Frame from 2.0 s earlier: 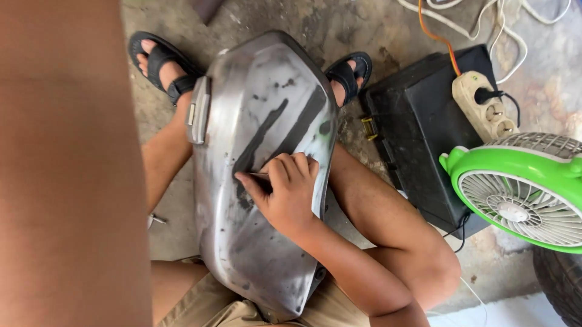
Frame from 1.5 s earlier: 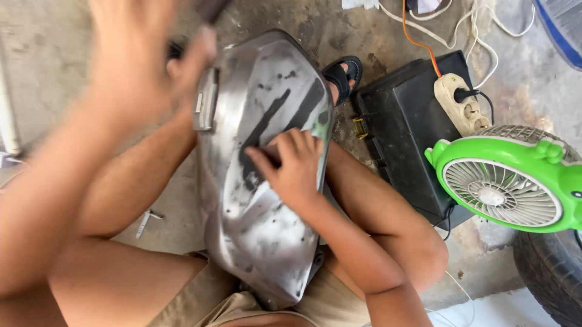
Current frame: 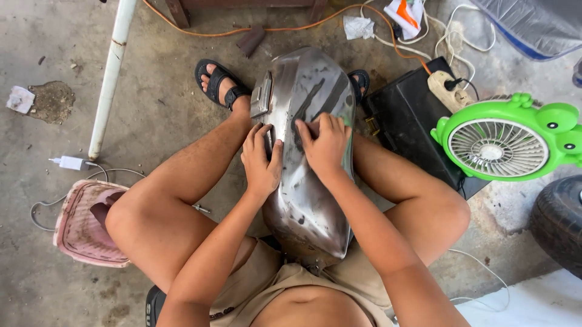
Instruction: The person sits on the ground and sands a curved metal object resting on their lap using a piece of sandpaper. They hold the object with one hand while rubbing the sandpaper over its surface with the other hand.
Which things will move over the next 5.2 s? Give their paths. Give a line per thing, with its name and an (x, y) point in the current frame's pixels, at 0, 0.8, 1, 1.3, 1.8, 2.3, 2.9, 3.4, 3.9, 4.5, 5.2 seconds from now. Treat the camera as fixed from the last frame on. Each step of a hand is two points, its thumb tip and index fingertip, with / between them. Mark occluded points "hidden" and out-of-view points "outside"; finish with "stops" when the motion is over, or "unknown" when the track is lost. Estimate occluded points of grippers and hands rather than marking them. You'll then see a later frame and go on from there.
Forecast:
bare metal motorcycle fuel tank: (306, 153) (305, 153) (305, 155) (305, 154) (305, 154) (303, 161) (303, 165) (308, 162) stops
dark red sandpaper piece: (313, 129) (315, 107) (311, 125) (315, 107) (307, 120) (306, 127) (298, 144) (301, 136) (295, 140) (317, 99) (286, 132)
left hand: (279, 139)/(272, 125) (278, 139)/(271, 125) (280, 139)/(272, 124) (278, 138)/(271, 123) (279, 141)/(271, 127) (280, 151)/(269, 135) (277, 149)/(271, 135) (280, 146)/(272, 131) (279, 145)/(274, 130) (274, 150)/(274, 136) (272, 149)/(274, 134)
right hand: (295, 120)/(313, 132) (298, 103)/(316, 104) (293, 117)/(311, 123) (300, 100)/(313, 96) (291, 112)/(307, 117) (296, 119)/(305, 126) (284, 135)/(298, 143) (286, 130)/(302, 134) (280, 134)/(298, 144) (303, 89)/(317, 102) (269, 134)/(294, 134)

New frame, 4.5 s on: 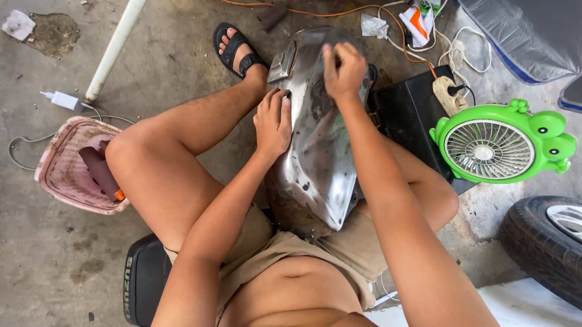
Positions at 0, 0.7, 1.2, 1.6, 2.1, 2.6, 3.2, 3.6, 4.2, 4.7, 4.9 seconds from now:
dark red sandpaper piece: (336, 60) (306, 84) (311, 76) (344, 50) (345, 54) (338, 58) (329, 62) (323, 64) (325, 69) (329, 60) (305, 95)
left hand: (288, 103)/(288, 93) (286, 102)/(287, 92) (290, 103)/(289, 94) (294, 105)/(291, 95) (298, 106)/(288, 91) (301, 115)/(287, 97) (301, 100)/(288, 85) (299, 116)/(287, 97) (299, 113)/(288, 95) (296, 110)/(289, 95) (291, 108)/(286, 96)
right hand: (327, 46)/(335, 65) (292, 80)/(312, 89) (299, 69)/(316, 79) (335, 36)/(346, 57) (336, 45)/(348, 62) (331, 50)/(334, 59) (301, 89)/(311, 97) (311, 52)/(321, 64) (314, 59)/(327, 75) (319, 51)/(332, 68) (294, 88)/(311, 100)

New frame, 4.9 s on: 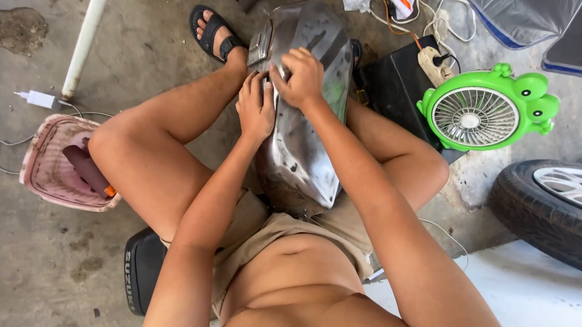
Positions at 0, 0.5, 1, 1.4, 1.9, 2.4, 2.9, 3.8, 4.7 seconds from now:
dark red sandpaper piece: (284, 72) (277, 74) (284, 75) (295, 43) (291, 44) (296, 44) (300, 40) (315, 11) (305, 25)
right hand: (272, 66)/(290, 77) (263, 71)/(284, 80) (269, 67)/(288, 76) (284, 33)/(299, 50) (277, 36)/(294, 48) (283, 36)/(300, 49) (287, 32)/(304, 46) outside/(319, 20) (296, 19)/(309, 33)

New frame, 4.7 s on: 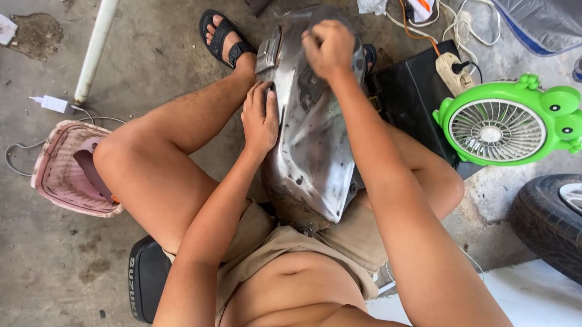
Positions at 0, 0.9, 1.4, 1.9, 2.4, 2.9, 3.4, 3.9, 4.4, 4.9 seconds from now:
bare metal motorcycle fuel tank: (310, 115) (305, 119) (305, 114) (301, 116) (327, 115) (357, 109) (354, 112) (333, 106) (328, 102) (328, 96)
dark red sandpaper piece: (316, 40) (295, 78) (290, 89) (291, 90) (336, 79) (332, 113) (314, 105) (309, 75) (304, 92) (321, 31)
left hand: (272, 95)/(271, 84) (270, 94)/(270, 87) (268, 88)/(269, 80) (266, 90)/(265, 83) (329, 118)/(315, 86) (322, 124)/(320, 109) (322, 107)/(310, 95) (321, 79)/(304, 66) (314, 94)/(297, 85) (326, 39)/(315, 21)
right hand: (306, 35)/(320, 48) (278, 72)/(298, 82) (275, 82)/(292, 91) (279, 80)/(292, 96) (319, 68)/(334, 86) (341, 114)/(347, 96) (340, 118)/(341, 111) (334, 99)/(348, 86) stops

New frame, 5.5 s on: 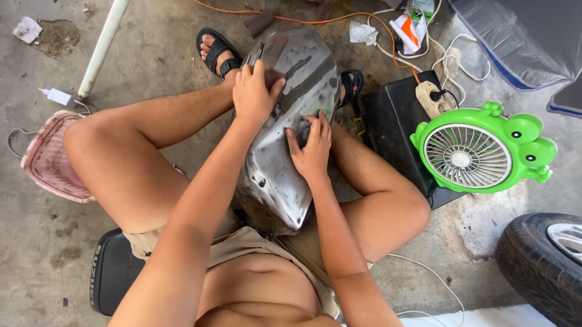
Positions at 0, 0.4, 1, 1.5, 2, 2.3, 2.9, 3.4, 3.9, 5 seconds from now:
dark red sandpaper piece: (273, 79) (262, 103) (267, 94) (269, 99) (274, 76) (263, 108) (266, 92) (268, 71) (264, 92) (259, 93)
left hand: (281, 80)/(263, 73) (271, 104)/(254, 95) (276, 96)/(261, 85) (277, 102)/(262, 90) (280, 78)/(271, 65) (270, 112)/(262, 102) (274, 96)/(262, 85) (275, 73)/(262, 61) (272, 94)/(261, 81) (266, 94)/(257, 82)

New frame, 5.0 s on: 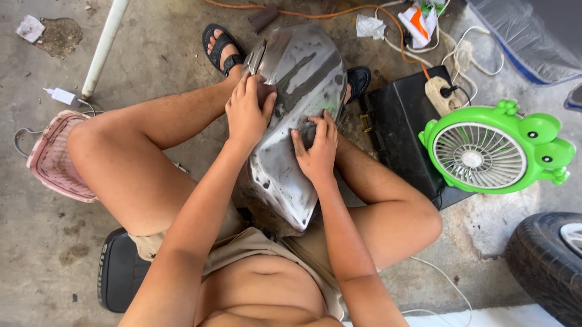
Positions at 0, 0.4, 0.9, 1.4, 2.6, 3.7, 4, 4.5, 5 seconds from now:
dark red sandpaper piece: (266, 93) (274, 76) (266, 103) (276, 70) (267, 103) (281, 65) (269, 103) (283, 66) (268, 106)
left hand: (273, 94)/(263, 82) (282, 78)/(270, 63) (273, 105)/(264, 91) (283, 72)/(273, 59) (275, 105)/(266, 91) (286, 71)/(276, 51) (274, 109)/(265, 92) (287, 71)/(276, 53) (275, 109)/(267, 95)

